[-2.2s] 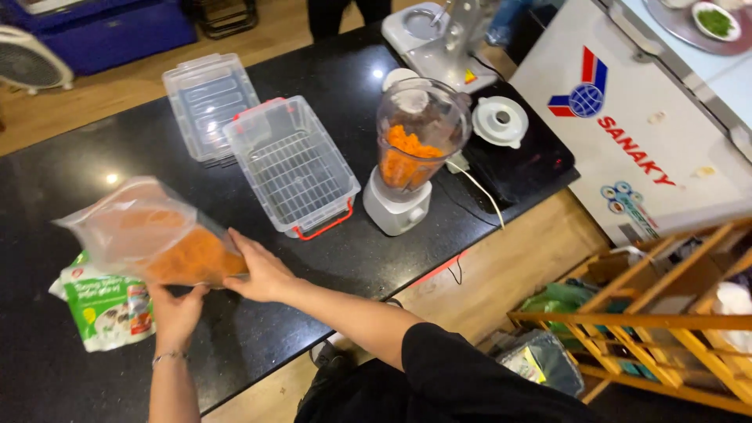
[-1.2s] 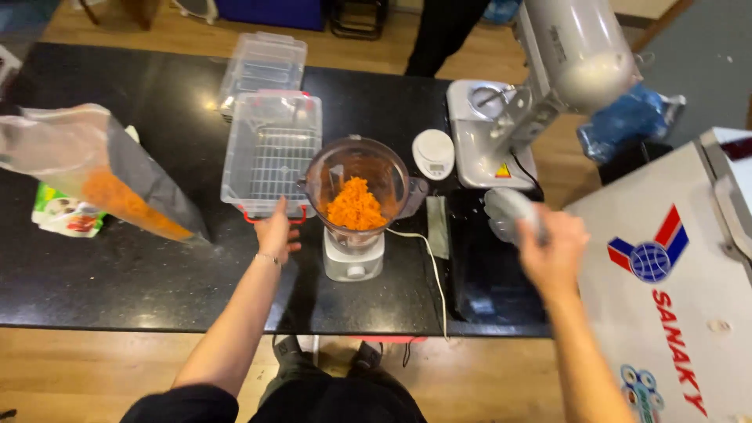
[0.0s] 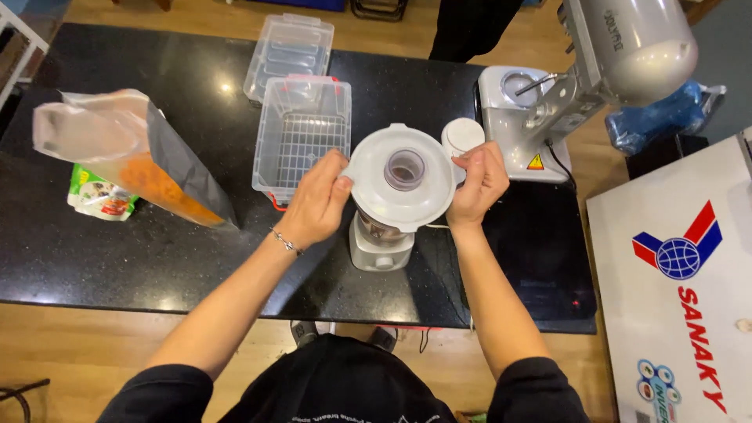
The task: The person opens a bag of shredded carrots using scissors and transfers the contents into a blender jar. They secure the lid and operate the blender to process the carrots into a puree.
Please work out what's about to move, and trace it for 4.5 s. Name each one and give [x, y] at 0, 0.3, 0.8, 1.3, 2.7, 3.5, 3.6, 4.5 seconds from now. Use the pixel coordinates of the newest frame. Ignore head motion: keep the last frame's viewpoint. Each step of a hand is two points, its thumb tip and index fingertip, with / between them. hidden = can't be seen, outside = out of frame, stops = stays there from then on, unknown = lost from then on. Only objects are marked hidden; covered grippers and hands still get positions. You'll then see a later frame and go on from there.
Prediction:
white round blender lid: [402, 176] [397, 175] [397, 175] [397, 175] [397, 175] [305, 143] [326, 145] [281, 122]
white blender with clear jar: [385, 233] [385, 233] [385, 233] [385, 233] [385, 233] [367, 243] [378, 239] [364, 219]
left hand: [344, 177]/[351, 176] [359, 231]/[339, 194] [390, 251]/[377, 205] [390, 251]/[386, 221] [388, 258]/[378, 202] [380, 293]/[378, 241] [381, 290]/[380, 238] [379, 263]/[372, 206]
right hand: [481, 150]/[452, 167] [486, 198]/[464, 194] [382, 262]/[391, 265] [383, 262]/[388, 271] [397, 261]/[369, 268] [425, 280]/[425, 285] [434, 277]/[421, 286] [434, 251]/[423, 260]

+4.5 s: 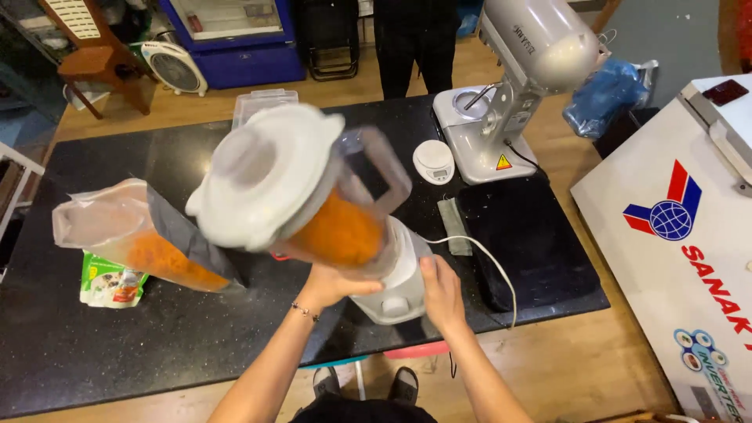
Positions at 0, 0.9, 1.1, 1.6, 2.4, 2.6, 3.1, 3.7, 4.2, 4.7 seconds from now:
white round blender lid: [266, 174] [287, 103] [294, 102] [268, 109] [301, 119] [297, 121] [262, 159] [236, 180] [226, 151] [304, 104]
white blender with clear jar: [356, 243] [347, 231] [349, 225] [351, 197] [352, 222] [352, 225] [342, 237] [345, 236] [342, 219] [360, 220]
left hand: [379, 282]/[360, 232] [377, 275]/[352, 221] [378, 268]/[355, 221] [388, 243]/[356, 192] [385, 269]/[361, 216] [380, 274]/[358, 223] [380, 278]/[356, 231] [374, 278]/[349, 232] [378, 268]/[354, 218] [383, 267]/[363, 210]
right hand: [425, 257]/[420, 271] [414, 251]/[397, 278] [411, 243]/[396, 270] [424, 210]/[417, 226] [416, 249]/[404, 274] [419, 255]/[405, 275] [427, 260]/[414, 270] [437, 247]/[431, 249] [448, 244]/[442, 247] [428, 255]/[412, 274]

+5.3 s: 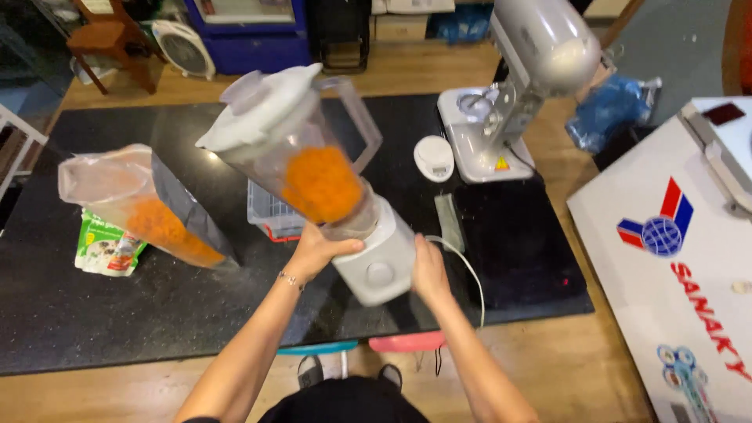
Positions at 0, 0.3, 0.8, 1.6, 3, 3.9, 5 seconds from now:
white round blender lid: [261, 108] [236, 113] [224, 153] [247, 110] [266, 94] [238, 108] [249, 109]
white blender with clear jar: [337, 202] [325, 205] [334, 220] [341, 196] [334, 205] [320, 208] [330, 206]
left hand: [370, 241]/[344, 195] [363, 253]/[340, 209] [368, 255]/[349, 217] [365, 246]/[346, 195] [365, 252]/[344, 204] [355, 254]/[331, 206] [360, 250]/[336, 204]
right hand: [417, 234]/[404, 246] [425, 245]/[408, 250] [441, 244]/[435, 245] [431, 225]/[421, 232] [414, 250]/[398, 263] [415, 253]/[399, 256] [414, 245]/[401, 249]

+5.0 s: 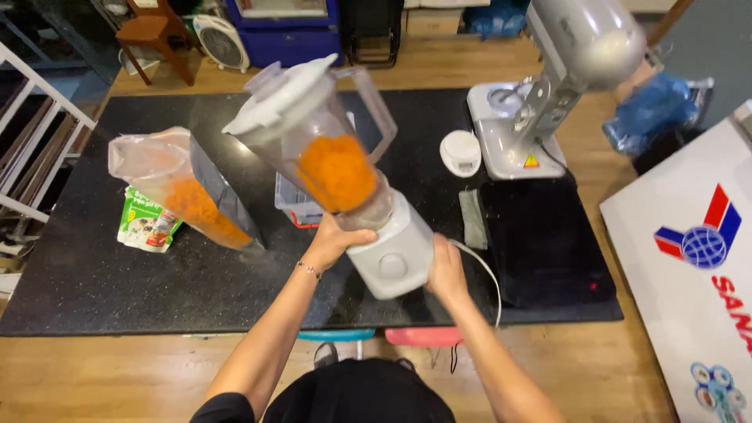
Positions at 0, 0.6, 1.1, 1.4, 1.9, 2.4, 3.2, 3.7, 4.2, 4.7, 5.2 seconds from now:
white round blender lid: [282, 95] [274, 106] [275, 107] [265, 104] [274, 99] [267, 105] [271, 112] [287, 108] [240, 100] [256, 91] [283, 107]
right hand: [437, 236]/[423, 240] [438, 231]/[420, 243] [435, 230]/[419, 237] [443, 234]/[427, 234] [440, 240]/[424, 243] [447, 240]/[430, 256] [453, 240]/[432, 243] [444, 224]/[423, 250] [436, 221]/[439, 237] [440, 218]/[438, 241] [435, 227]/[422, 252]

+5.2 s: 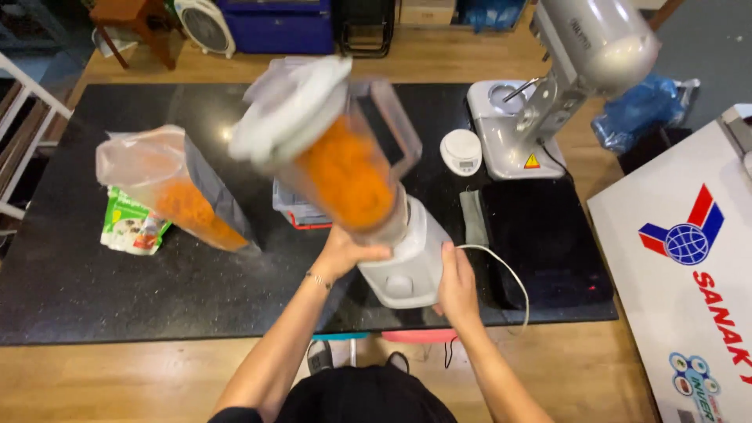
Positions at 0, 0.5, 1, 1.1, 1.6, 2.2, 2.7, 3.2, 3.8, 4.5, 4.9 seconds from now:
white round blender lid: [290, 108] [252, 132] [263, 137] [282, 107] [302, 96] [305, 111] [292, 106] [271, 110] [299, 118] [279, 93] [284, 89]
white blender with clear jar: [367, 208] [355, 204] [359, 212] [364, 196] [365, 200] [369, 203] [362, 200] [348, 200] [368, 206] [356, 190] [358, 191]
right hand: [449, 237]/[433, 261] [454, 231]/[449, 254] [455, 232]/[445, 250] [453, 230]/[444, 252] [443, 240]/[426, 254] [441, 241]/[425, 250] [444, 251]/[430, 254] [445, 239]/[440, 242] [437, 239]/[426, 243] [440, 232]/[429, 234] [446, 228]/[438, 231]

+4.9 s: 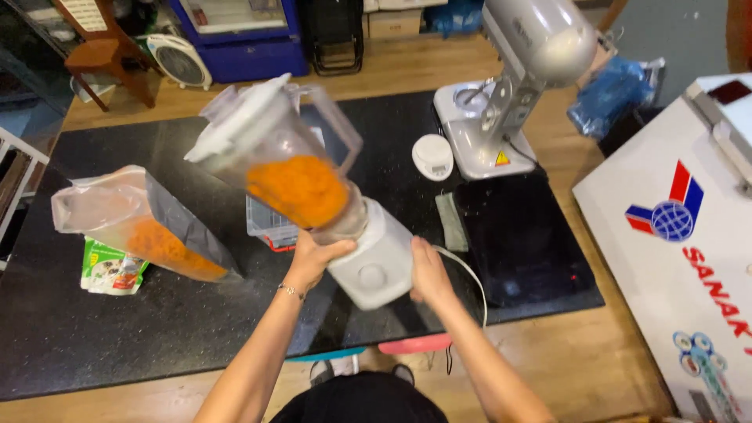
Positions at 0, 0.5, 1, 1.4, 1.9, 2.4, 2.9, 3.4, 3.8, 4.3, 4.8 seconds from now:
white round blender lid: [240, 118] [209, 150] [213, 151] [246, 99] [274, 85] [259, 112] [248, 137] [263, 153] [245, 136] [174, 220] [186, 174]
white blender with clear jar: [327, 208] [327, 213] [333, 216] [341, 196] [340, 201] [336, 213] [336, 223] [345, 231] [331, 217] [326, 233] [335, 210]
left hand: [361, 247]/[339, 207] [366, 248]/[346, 214] [373, 255]/[356, 214] [369, 247]/[347, 196] [370, 246]/[342, 195] [368, 255]/[343, 209] [368, 258]/[345, 215] [372, 264]/[346, 217] [366, 257]/[341, 215] [363, 288]/[361, 228] [371, 259]/[364, 205]
right hand: [417, 236]/[412, 239] [434, 230]/[432, 235] [447, 244]/[440, 246] [437, 242]/[433, 243] [423, 245]/[415, 253] [423, 256]/[417, 261] [423, 255]/[417, 258] [427, 254]/[422, 261] [425, 253]/[420, 261] [456, 232]/[457, 229] [460, 240]/[454, 235]

